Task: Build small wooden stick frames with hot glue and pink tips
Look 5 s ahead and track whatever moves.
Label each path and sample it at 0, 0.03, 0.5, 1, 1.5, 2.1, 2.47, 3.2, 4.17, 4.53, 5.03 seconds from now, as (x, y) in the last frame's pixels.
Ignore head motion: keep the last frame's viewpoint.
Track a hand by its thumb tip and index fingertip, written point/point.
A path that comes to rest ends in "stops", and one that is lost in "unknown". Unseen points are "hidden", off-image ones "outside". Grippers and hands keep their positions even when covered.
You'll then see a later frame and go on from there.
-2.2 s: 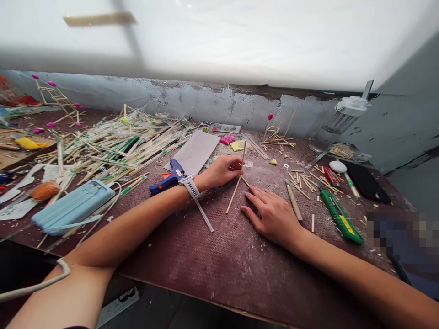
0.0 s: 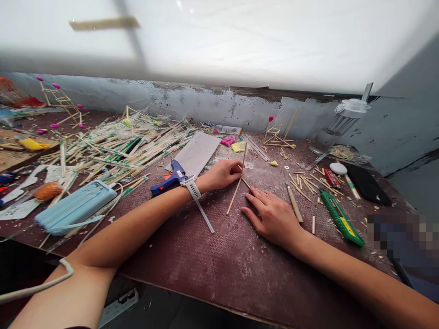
grey rectangular card: (197, 153) (197, 153) (197, 153) (197, 153) (197, 153) (197, 153) (197, 153) (200, 146) (184, 97) (160, 116) (167, 124)
left hand: (242, 175)/(244, 172) (242, 175)/(244, 172) (242, 176)/(244, 173) (242, 175)/(243, 174) (242, 175)/(242, 176) (239, 176)/(242, 172) (238, 176)/(242, 174) (208, 157)/(210, 155) (168, 99)/(170, 93) (169, 124)/(167, 121) unknown

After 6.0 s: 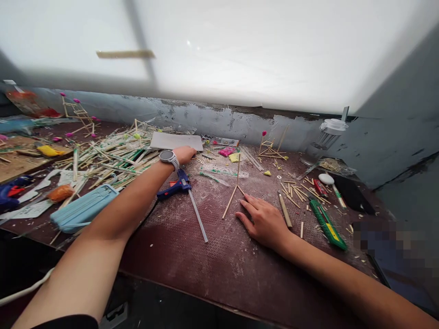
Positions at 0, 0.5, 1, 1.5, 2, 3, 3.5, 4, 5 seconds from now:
left hand: (189, 161)/(195, 158) (197, 162)/(196, 157) (194, 162)/(194, 160) (197, 161)/(195, 156) (220, 169)/(224, 169) (227, 183)/(229, 183) (235, 184)/(240, 182) (236, 178)/(239, 179) (254, 196)/(247, 189)
right hand: (238, 214)/(239, 202) (238, 214)/(239, 202) (238, 214)/(239, 202) (238, 213)/(239, 202) (238, 213)/(239, 202) (238, 214)/(239, 202) (238, 213)/(239, 201) (238, 213)/(239, 201) (253, 197)/(247, 187)

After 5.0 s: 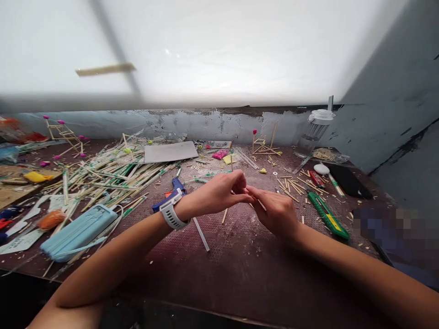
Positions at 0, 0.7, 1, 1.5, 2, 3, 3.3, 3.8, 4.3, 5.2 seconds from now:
left hand: (250, 197)/(242, 191) (234, 184)/(234, 179) (234, 184)/(234, 180) (233, 183)/(233, 182) (231, 184)/(234, 182) (229, 187)/(235, 184) (230, 187)/(235, 183) (230, 187)/(235, 182) (224, 184)/(229, 185) (241, 182)/(241, 184)
right hand: (249, 198)/(243, 188) (244, 206)/(242, 202) (244, 206)/(242, 202) (244, 206)/(242, 203) (244, 206)/(243, 203) (244, 206)/(243, 202) (244, 206)/(243, 202) (244, 206)/(243, 203) (243, 206)/(243, 202) (248, 191)/(245, 190)

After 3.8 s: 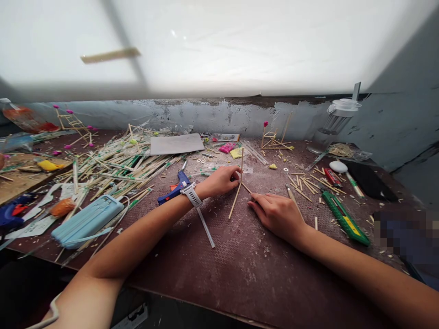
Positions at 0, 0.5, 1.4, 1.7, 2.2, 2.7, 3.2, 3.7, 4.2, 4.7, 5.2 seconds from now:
three-pronged wooden stick frame: (241, 182) (241, 183) (247, 178) (258, 183) (270, 188) (278, 213) (286, 222) (274, 190) (268, 188) (264, 184) (263, 184)
left hand: (237, 182)/(243, 177) (231, 179)/(236, 180) (250, 177)/(250, 180) (255, 186)/(260, 185) (264, 192)/(268, 190) (260, 218)/(270, 223) (267, 229)/(275, 232) (275, 198)/(283, 189) (274, 185)/(273, 192) (267, 184)/(270, 188) (266, 183)/(268, 188)
right hand: (251, 203)/(250, 199) (251, 202)/(251, 198) (257, 188)/(253, 186) (255, 191)/(254, 199) (266, 198)/(263, 203) (273, 214)/(265, 211) (279, 213)/(271, 207) (271, 201)/(267, 207) (267, 201)/(260, 205) (264, 199)/(256, 198) (262, 197)/(255, 197)

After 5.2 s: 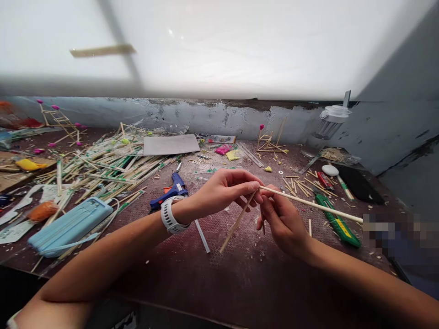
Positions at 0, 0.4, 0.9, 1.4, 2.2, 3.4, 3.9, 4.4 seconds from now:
three-pronged wooden stick frame: (259, 187) (256, 185) (256, 184) (256, 189) (254, 190) (248, 195) (249, 197) (249, 200)
left hand: (263, 187)/(265, 192) (256, 189)/(260, 186) (257, 186)/(257, 187) (256, 192)/(257, 193) (257, 193)/(256, 194) (250, 199)/(251, 202) (249, 199)/(252, 200) (247, 194)/(251, 190)
right hand: (259, 201)/(251, 201) (258, 196)/(256, 203) (255, 195)/(255, 201) (255, 191)/(252, 199) (254, 191)/(253, 200) (248, 196)/(249, 197) stops

